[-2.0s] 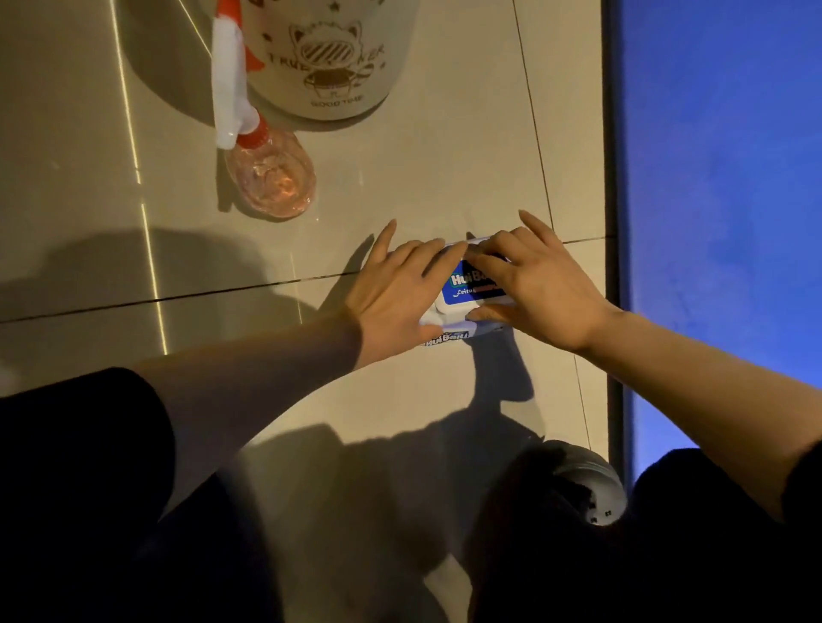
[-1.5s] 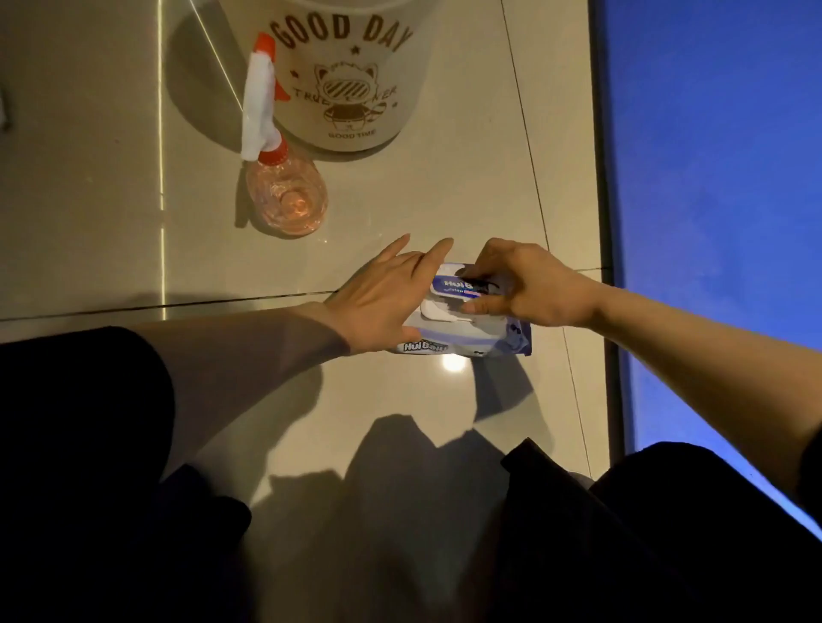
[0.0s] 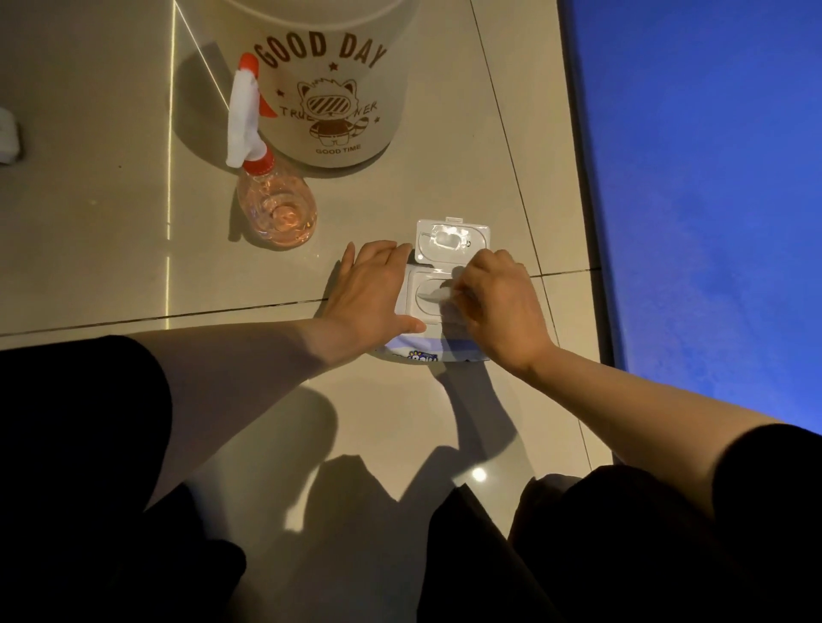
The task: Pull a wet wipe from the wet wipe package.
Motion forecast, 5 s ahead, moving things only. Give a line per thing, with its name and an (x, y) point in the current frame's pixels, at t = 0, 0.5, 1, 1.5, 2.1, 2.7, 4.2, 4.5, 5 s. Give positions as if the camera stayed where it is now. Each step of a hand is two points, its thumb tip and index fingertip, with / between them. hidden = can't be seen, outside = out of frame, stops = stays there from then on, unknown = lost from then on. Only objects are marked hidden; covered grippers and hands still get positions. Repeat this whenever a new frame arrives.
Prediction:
white and blue wet wipe package: (437, 312) (453, 315) (453, 337) (453, 337) (435, 312) (440, 323) (447, 325) (446, 314) (483, 415)
white wet wipe: (439, 295) (474, 262) (493, 220) (439, 252) (434, 274) (431, 292) (408, 252) (474, 266) (662, 306)
left hand: (424, 319)/(407, 239) (451, 294)/(455, 256) (432, 264)/(427, 189) (413, 263)/(410, 265) (418, 305)/(422, 258) (428, 308)/(433, 260) (411, 262)/(401, 207) (403, 362)/(442, 315) (607, 334)/(637, 269)
right hand: (462, 291)/(463, 293) (505, 235)/(503, 238) (522, 235)/(509, 222) (474, 269)/(453, 275) (451, 292)/(455, 308) (457, 308)/(457, 295) (455, 322)/(490, 254) (459, 372)/(444, 314) (638, 318)/(618, 296)

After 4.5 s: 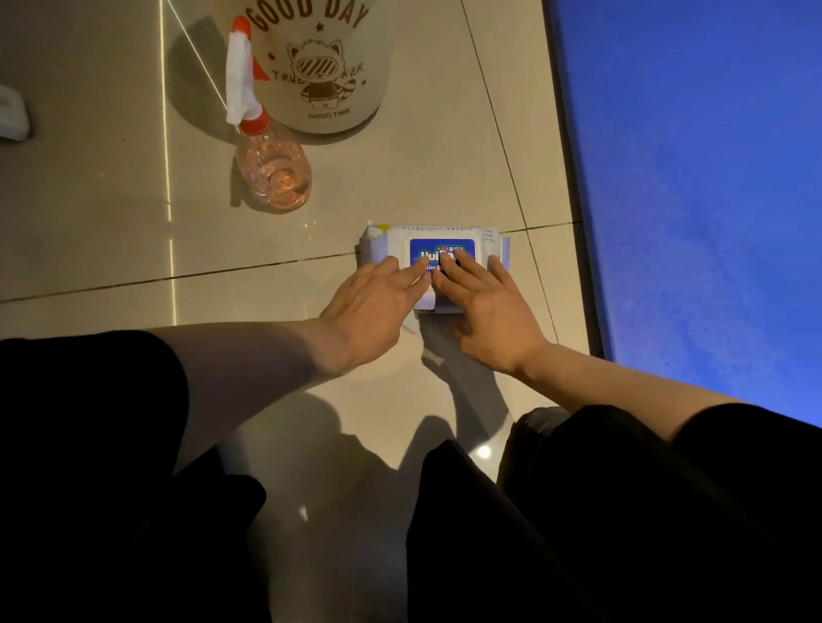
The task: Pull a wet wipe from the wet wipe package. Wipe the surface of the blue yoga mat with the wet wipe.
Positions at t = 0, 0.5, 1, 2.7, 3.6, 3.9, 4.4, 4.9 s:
white and blue wet wipe package: (434, 261) (462, 320) hidden hidden hidden hidden hidden hidden
white wet wipe: (455, 206) (612, 216) hidden hidden outside outside outside outside
blue yoga mat: (700, 199) (700, 199) (700, 199) (700, 199) (700, 199) (700, 199) outside outside
left hand: (397, 309)/(431, 264) (568, 248)/(591, 186) unknown
right hand: (449, 316)/(433, 264) (589, 225)/(573, 208) unknown

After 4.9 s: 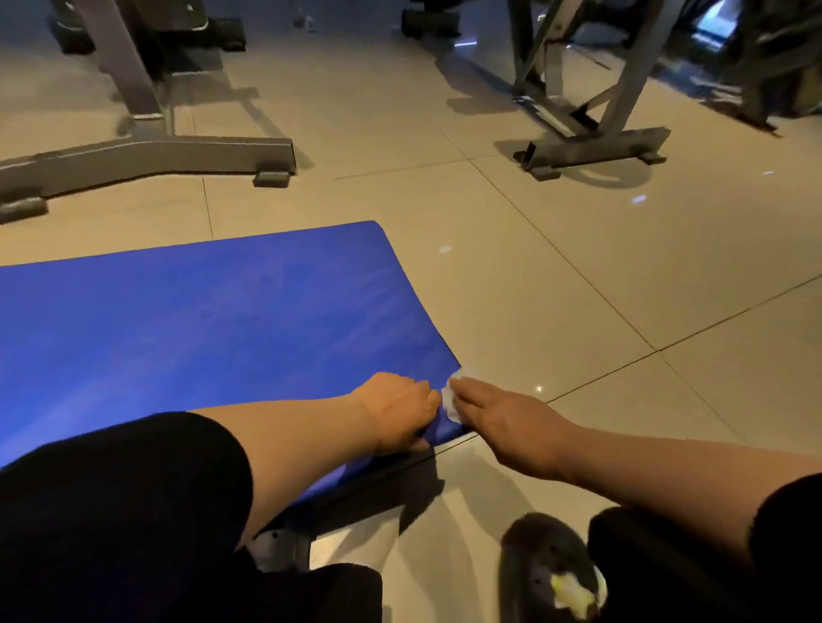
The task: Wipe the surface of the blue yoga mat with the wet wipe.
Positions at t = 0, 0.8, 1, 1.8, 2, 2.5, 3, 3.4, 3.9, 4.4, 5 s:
white wet wipe: (453, 396) (452, 445) (455, 427) (441, 407) (438, 402) (433, 384) (427, 374) (425, 364) (414, 329) (418, 357) (412, 331)
blue yoga mat: (212, 340) (285, 352) stops
left hand: (426, 432)/(418, 404) (423, 460)/(430, 414) (425, 460)/(432, 414) (412, 440)/(400, 387) (413, 440)/(400, 374) (410, 441)/(401, 370) (395, 401)/(395, 356) (391, 410)/(394, 345) (390, 409)/(387, 341) (389, 408)/(371, 341) (389, 409)/(373, 341)
right hand: (473, 419)/(445, 388) (434, 488)/(443, 457) (429, 462)/(441, 434) (423, 439)/(428, 418) (419, 423)/(425, 403) (405, 398)/(422, 380) (395, 398)/(410, 382) (394, 391)/(410, 369) (389, 345)/(398, 325) (386, 389)/(403, 369) (385, 351)/(398, 327)

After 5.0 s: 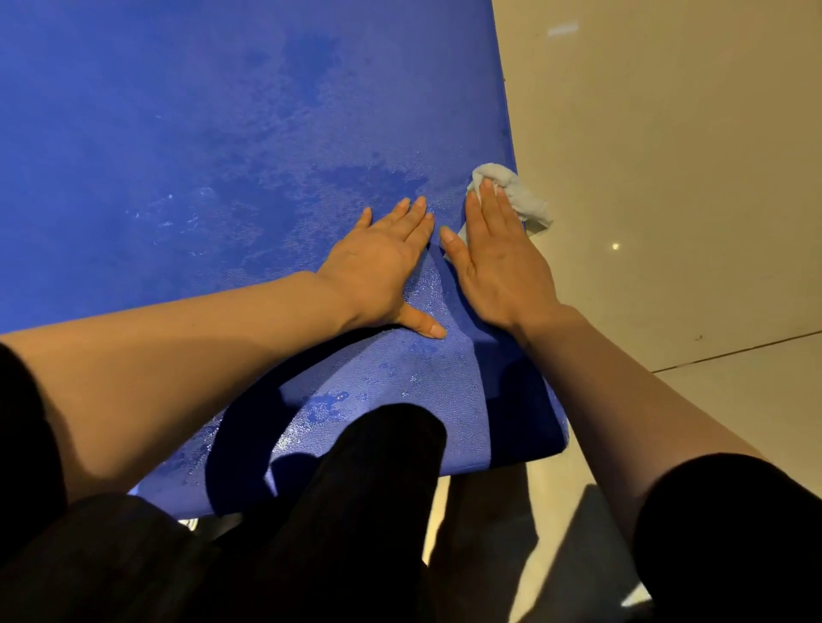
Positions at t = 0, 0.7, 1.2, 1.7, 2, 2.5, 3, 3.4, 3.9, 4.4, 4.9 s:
white wet wipe: (503, 199) (490, 152) (489, 70) (480, 7) (468, 2) outside outside outside outside outside (383, 23)
left hand: (440, 336)/(430, 207) (415, 203)/(410, 168) (427, 200)/(436, 119) (415, 124)/(411, 25) (416, 122)/(411, 21) (397, 104)/(370, 12) (394, 103)/(367, 8) (396, 100)/(367, 1) (393, 100)/(366, 5) (382, 101)/(363, 29) (362, 150)/(349, 83)
right hand: (448, 230)/(478, 183) (437, 195)/(467, 148) (431, 97)/(462, 61) (422, 39)/(451, 5) (422, 56)/(442, 10) (416, 19)/outside outside outside outside (359, 35)/(373, 3) (352, 85)/(364, 43)

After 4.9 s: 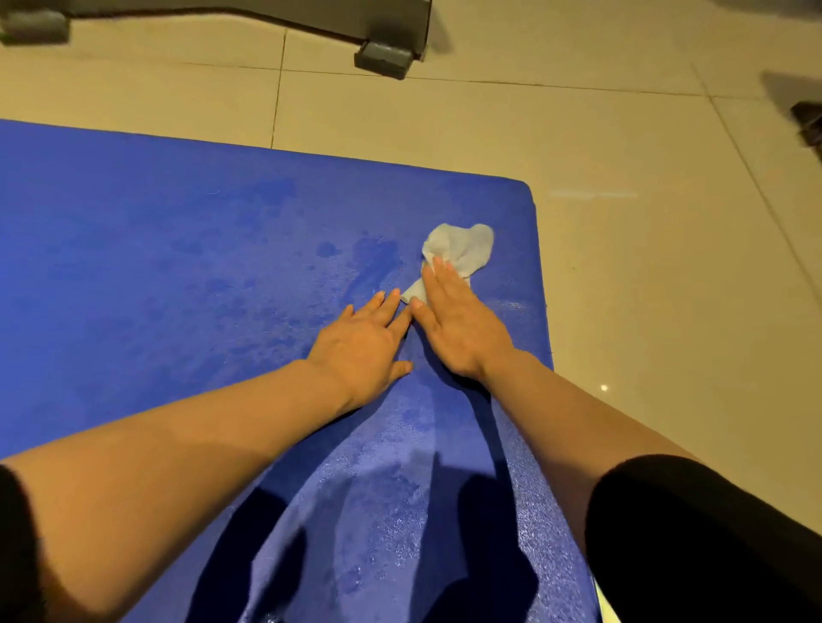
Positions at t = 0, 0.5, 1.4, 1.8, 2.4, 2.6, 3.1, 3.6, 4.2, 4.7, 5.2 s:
white wet wipe: (453, 254) (470, 297) (479, 369) (506, 392) (494, 448) (522, 460) (518, 467) (513, 469) (521, 567) outside outside
left hand: (414, 357)/(412, 293) (424, 415)/(419, 343) (426, 486)/(424, 415) (421, 509)/(422, 436) (418, 525)/(417, 451) (419, 534)/(421, 458) (421, 558)/(423, 478) (428, 595)/(429, 505) outside/(436, 551) outside/(442, 592) outside
right hand: (416, 299)/(432, 260) (440, 348)/(451, 303) (432, 428)/(454, 372) (448, 442)/(478, 390) (446, 518)/(464, 449) (483, 530)/(500, 455) (474, 537)/(498, 466) (452, 524)/(481, 456) outside/(480, 551) outside outside

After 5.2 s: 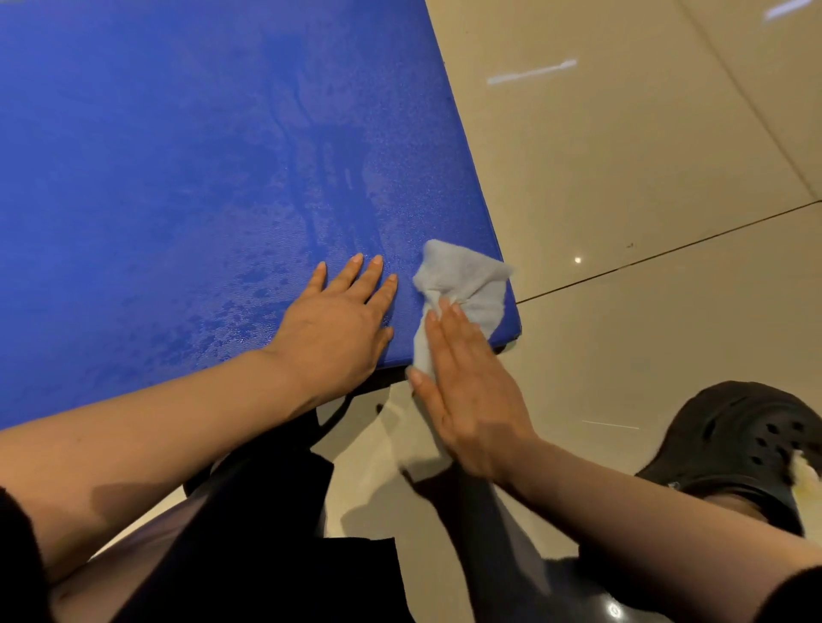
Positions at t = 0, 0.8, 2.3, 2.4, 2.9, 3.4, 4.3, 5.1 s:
white wet wipe: (460, 290) (445, 297) (386, 200) (377, 206) (361, 181) (357, 161) (358, 126) (339, 80)
left hand: (393, 319)/(395, 260) (357, 314)/(359, 256) (351, 266)/(339, 212) (354, 268)/(330, 197) (341, 229)/(336, 200) (339, 252)/(323, 159) (329, 211)/(322, 166) (311, 158)/(291, 73)
right hand: (411, 362)/(434, 313) (410, 361)/(427, 305) (363, 235)/(359, 205) (353, 260)/(355, 216) (345, 234)/(347, 200) (334, 212)/(341, 187) (333, 167)/(344, 142) (314, 116)/(326, 114)

